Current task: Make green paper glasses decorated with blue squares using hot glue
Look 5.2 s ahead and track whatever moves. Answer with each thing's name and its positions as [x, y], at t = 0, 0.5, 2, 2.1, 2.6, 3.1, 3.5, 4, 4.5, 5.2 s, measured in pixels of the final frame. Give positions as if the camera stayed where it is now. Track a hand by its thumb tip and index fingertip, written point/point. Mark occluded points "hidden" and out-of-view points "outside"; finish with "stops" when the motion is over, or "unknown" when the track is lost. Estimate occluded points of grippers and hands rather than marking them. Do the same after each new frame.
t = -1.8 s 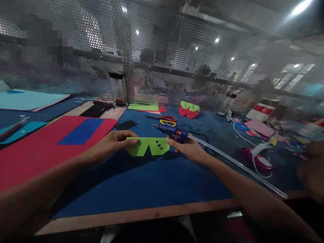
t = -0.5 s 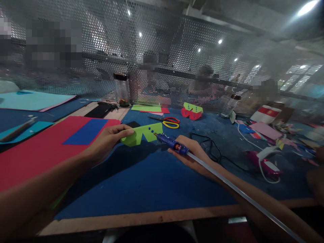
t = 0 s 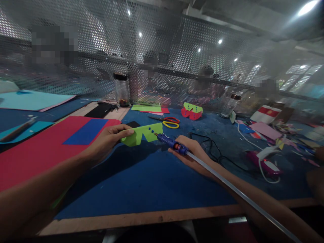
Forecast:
green paper glasses: [142, 134] [142, 134] [151, 148] [153, 146] [153, 140] stops
blue hot glue gun: [173, 144] [173, 144] [178, 135] [180, 133] [183, 133] [165, 151] stops
left hand: [137, 132]/[133, 135] [137, 132]/[134, 136] [145, 141]/[144, 143] [143, 138]/[143, 140] [140, 135]/[138, 138] [141, 137]/[139, 139] [142, 138]/[140, 140] stops
right hand: [169, 150]/[175, 151] [169, 150]/[176, 151] [170, 140]/[172, 142] [172, 138]/[173, 140] [174, 139]/[177, 142] [161, 156]/[168, 157] [164, 158]/[168, 157] [163, 158]/[167, 156] [164, 158]/[168, 156] [165, 159]/[168, 157]

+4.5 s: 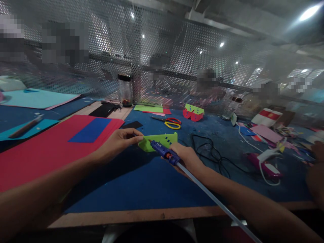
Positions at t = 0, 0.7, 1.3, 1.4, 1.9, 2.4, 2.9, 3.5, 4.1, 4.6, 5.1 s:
green paper glasses: [158, 140] [157, 140] [157, 140] [157, 140] [158, 140] [153, 143] [155, 145] [154, 150] [154, 149] stops
blue hot glue gun: [166, 153] [165, 153] [165, 153] [165, 153] [167, 150] [175, 140] [175, 114] [158, 119] [156, 122] [156, 122] [158, 118]
left hand: [146, 138]/[143, 141] [146, 137]/[143, 141] [146, 137]/[143, 140] [146, 137]/[143, 141] [146, 138]/[143, 140] [146, 137]/[143, 141] [142, 139]/[139, 144] [138, 143]/[137, 150] stops
right hand: [165, 158]/[169, 156] [167, 159]/[170, 157] [169, 159]/[170, 158] [169, 159]/[171, 158] [165, 155]/[171, 156] [164, 151]/[169, 152] [166, 121]/[170, 128] [153, 126]/[157, 127] [152, 128]/[155, 129] [152, 129]/[155, 130] [153, 125]/[159, 127]

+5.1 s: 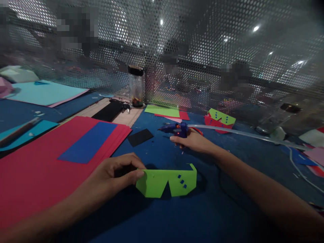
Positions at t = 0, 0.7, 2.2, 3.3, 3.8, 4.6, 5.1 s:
green paper glasses: [167, 181] [163, 174] [168, 178] stops
blue hot glue gun: [175, 129] [199, 195] [182, 206] [182, 206] [182, 205] [181, 200] [181, 199]
left hand: [145, 171]/[143, 178] [149, 167]/[146, 166] [151, 173]/[149, 171] stops
right hand: [168, 139]/[174, 141] [185, 215]/[197, 207] [188, 209]/[189, 210] [188, 209]/[187, 207] [188, 209]/[185, 206] [191, 207]/[188, 207] [191, 206]/[186, 204]

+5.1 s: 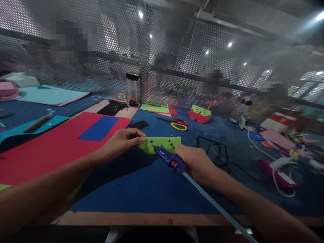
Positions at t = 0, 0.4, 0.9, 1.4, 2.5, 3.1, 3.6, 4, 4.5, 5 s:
green paper glasses: [160, 144] [160, 144] [160, 143] [160, 142] [161, 147] [161, 153] [163, 156] [163, 154] [163, 153] [162, 148]
blue hot glue gun: [170, 159] [170, 160] [171, 160] [172, 158] [184, 120] [171, 127] [170, 131] [168, 135] [169, 135] [177, 124]
small blue paper square: [151, 142] [151, 142] [151, 141] [151, 140] [151, 144] [151, 150] [151, 154] [152, 152] [152, 151] [151, 145]
left hand: [148, 139]/[145, 142] [148, 139]/[145, 142] [148, 139]/[145, 142] [148, 138]/[145, 141] [148, 140]/[144, 145] [146, 144]/[144, 152] [145, 148]/[145, 155] [147, 146]/[145, 154] [147, 146]/[146, 153] [147, 140]/[145, 147]
right hand: [177, 162]/[174, 162] [178, 162]/[175, 162] [178, 163]/[177, 162] [176, 163]/[177, 163] [178, 130]/[181, 139] [165, 134]/[169, 134] unknown

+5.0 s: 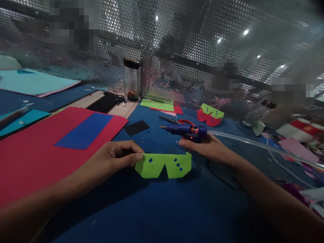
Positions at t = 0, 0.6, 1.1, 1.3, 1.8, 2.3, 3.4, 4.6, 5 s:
green paper glasses: [164, 165] [161, 158] [163, 154] [163, 154] [164, 155] [163, 153] stops
blue hot glue gun: [186, 131] [185, 176] [180, 175] [177, 177] [177, 182] [175, 182] [175, 180] stops
small blue paper square: [150, 160] [151, 154] [150, 151] stops
left hand: [146, 154]/[142, 161] [148, 152]/[142, 155] [145, 150]/[142, 152] stops
right hand: [178, 142]/[183, 145] [175, 185]/[188, 186] [179, 183]/[179, 180] [179, 185]/[178, 181] [184, 187]/[179, 185] [181, 186]/[179, 184] [179, 188]/[179, 184] [180, 184]/[182, 185] [181, 185]/[181, 184]

